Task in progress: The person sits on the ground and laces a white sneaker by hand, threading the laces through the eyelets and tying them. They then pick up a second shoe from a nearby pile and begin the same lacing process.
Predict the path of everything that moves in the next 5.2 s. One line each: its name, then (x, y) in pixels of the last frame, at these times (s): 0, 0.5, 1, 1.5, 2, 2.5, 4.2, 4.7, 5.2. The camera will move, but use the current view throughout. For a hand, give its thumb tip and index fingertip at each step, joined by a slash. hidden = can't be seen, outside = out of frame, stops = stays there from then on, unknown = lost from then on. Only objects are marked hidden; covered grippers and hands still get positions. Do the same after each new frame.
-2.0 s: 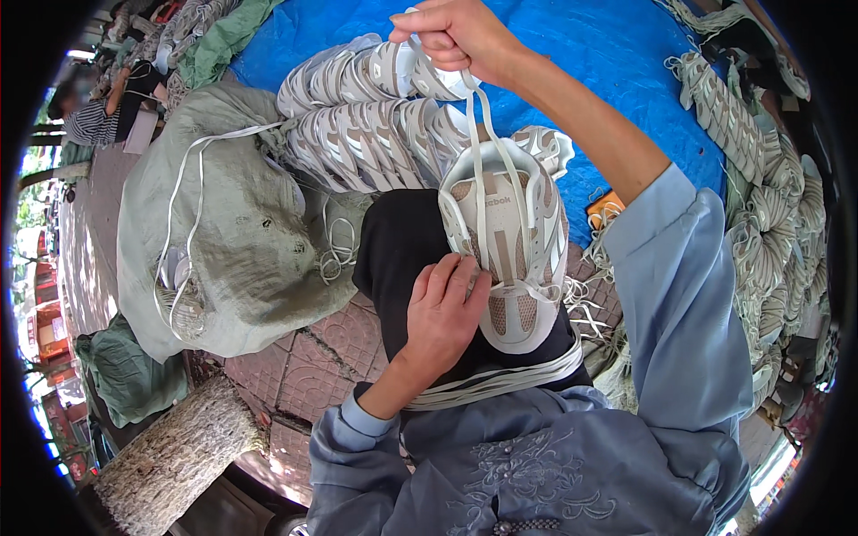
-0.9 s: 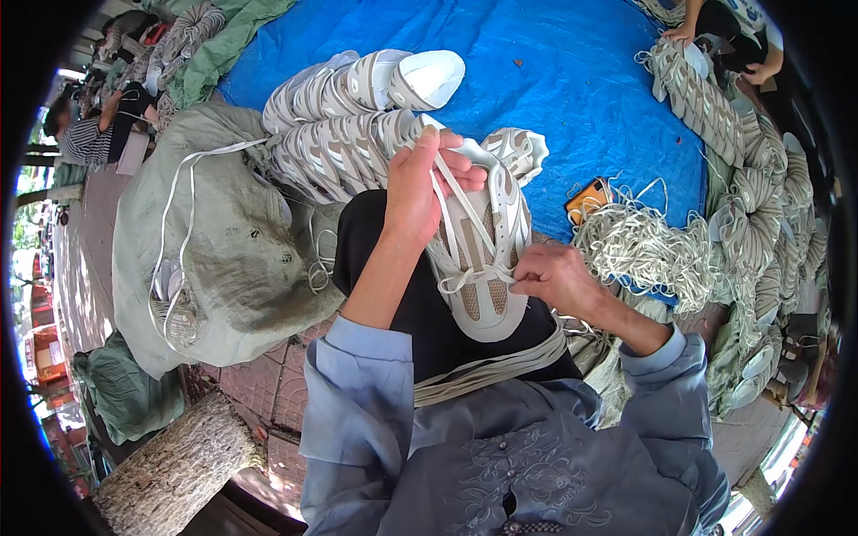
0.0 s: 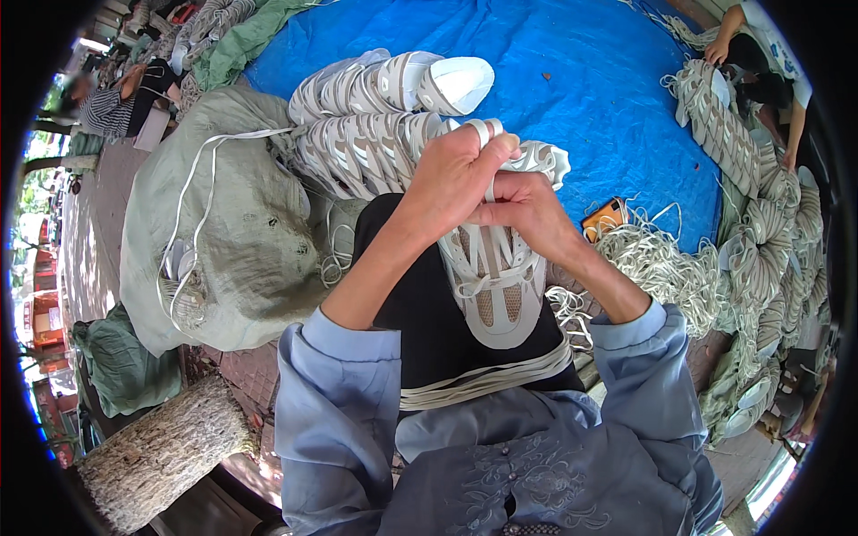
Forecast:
flat white shoelace: (483, 234) (489, 241) (493, 243) (494, 241) (476, 169) (487, 141) (481, 268) (501, 267) (484, 289)
left hand: (506, 141)/(497, 156) (470, 290)/(473, 275) (459, 280)/(469, 278) (517, 338)/(532, 319) (504, 341)/(522, 329) (488, 160)/(501, 174) (129, 219)/(137, 209) (75, 305)/(79, 301) (77, 338)/(78, 332)
right hand: (478, 217)/(473, 204) (472, 183)/(468, 202) (473, 185)/(467, 201) (445, 186)/(446, 206) (424, 57)/(420, 77) (468, 13)/(465, 24) (761, 104)/(749, 85) unknown

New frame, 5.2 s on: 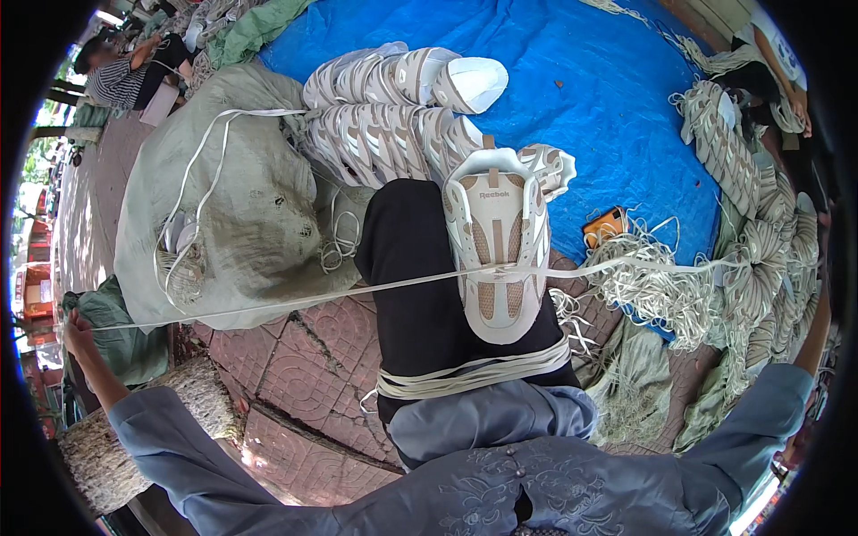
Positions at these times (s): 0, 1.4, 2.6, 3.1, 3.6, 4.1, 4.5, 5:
white and beige sneaker upper: (497, 244) (496, 235) (493, 238) (486, 236) (482, 238) (479, 245) (483, 246) (479, 240)
flat white shoelace: (496, 271) (471, 267) (472, 268) (478, 264) (478, 271) (468, 267) (468, 274) (485, 264)
left hand: (69, 316)/(69, 310) (449, 266)/(450, 262) (452, 267)/(453, 262) (460, 274)/(466, 250) (448, 269)/(450, 255) (439, 277)/(447, 264) (444, 278)/(448, 265) (467, 258)/(465, 254)
right hand: (815, 197)/(816, 179) (494, 269)/(487, 263) (489, 267)/(483, 264) (485, 261)/(479, 257) (489, 248)/(487, 248) (474, 254)/(474, 249) (469, 257)/(472, 254) (503, 255)/(502, 254)

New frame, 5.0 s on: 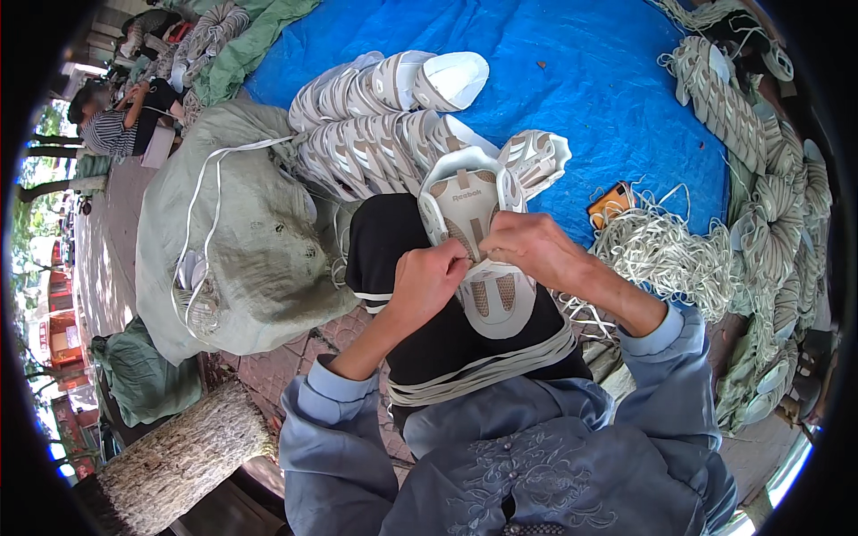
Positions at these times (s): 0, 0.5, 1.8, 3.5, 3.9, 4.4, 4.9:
flat white shoelace: (480, 265) (504, 266) (505, 260) (486, 184) (488, 185) (496, 191) (495, 208)
left hand: (462, 260)/(459, 257) (489, 239)/(487, 235) (498, 243)/(500, 243) (475, 259)/(470, 250) (472, 261)/(470, 260) (444, 267)/(449, 254) (441, 245)/(450, 251)
right hand: (496, 254)/(495, 253) (525, 259)/(524, 250) (510, 257)/(513, 243) (531, 9)/(525, 17) (533, 26)/(530, 39) (582, 11)/(572, 16) (607, 8)/(601, 13)

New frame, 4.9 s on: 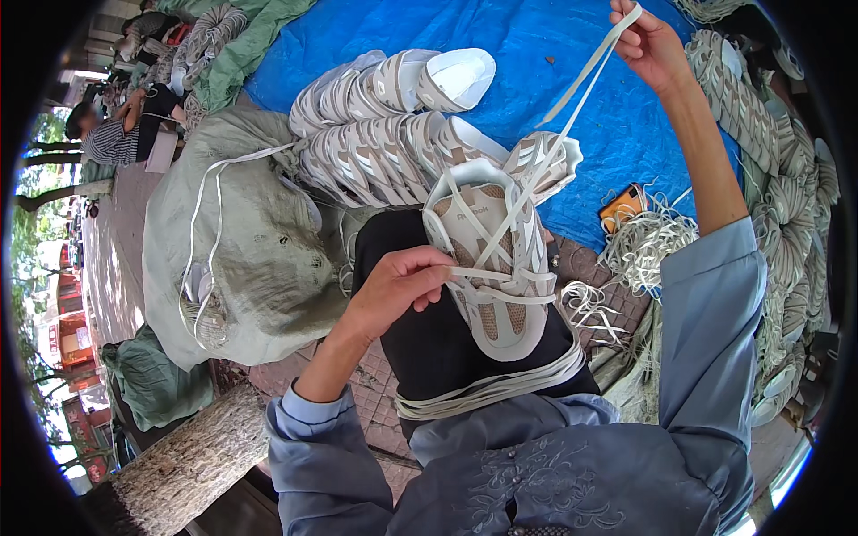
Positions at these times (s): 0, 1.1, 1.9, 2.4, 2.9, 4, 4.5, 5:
flat white shoelace: (503, 230) (513, 232) (503, 245) (503, 236) (499, 247) (497, 257) (502, 275) (492, 277)
left hand: (446, 270)/(455, 274) (488, 293)/(491, 272) (471, 292)/(467, 291) (461, 271)/(459, 259) (465, 280)/(473, 263) (463, 242)/(471, 225) (468, 246)/(470, 239) (439, 237)/(443, 232)
right hand: (622, 6)/(617, 11) outside (617, 48)/(622, 44) outside unknown

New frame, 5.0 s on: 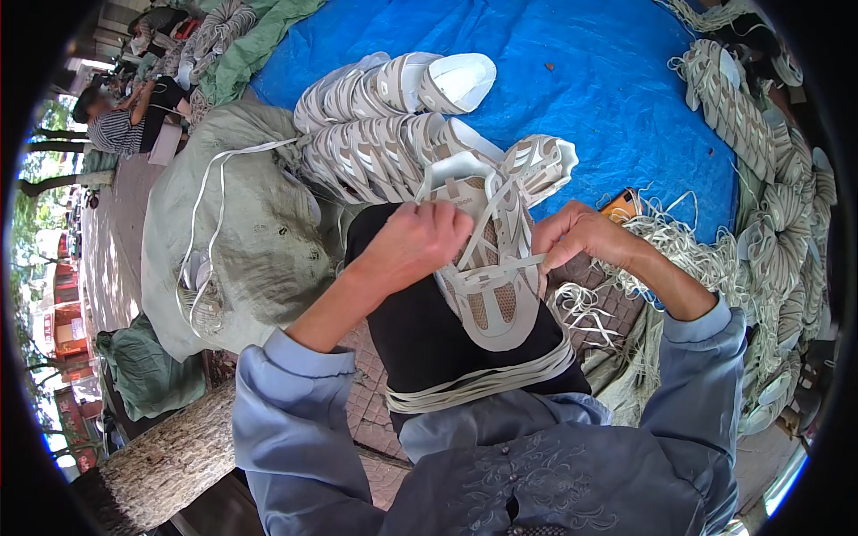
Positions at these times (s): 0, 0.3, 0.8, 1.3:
flat white shoelace: (483, 265) (434, 250) (430, 248) (443, 241)
left hand: (432, 227)/(435, 221) (236, 221)/(238, 216) (208, 216)/(210, 210) (202, 176)/(209, 165)
right hand: (547, 271)/(544, 270) (520, 268)/(522, 259) (505, 260)/(507, 252) (506, 234)/(504, 232)

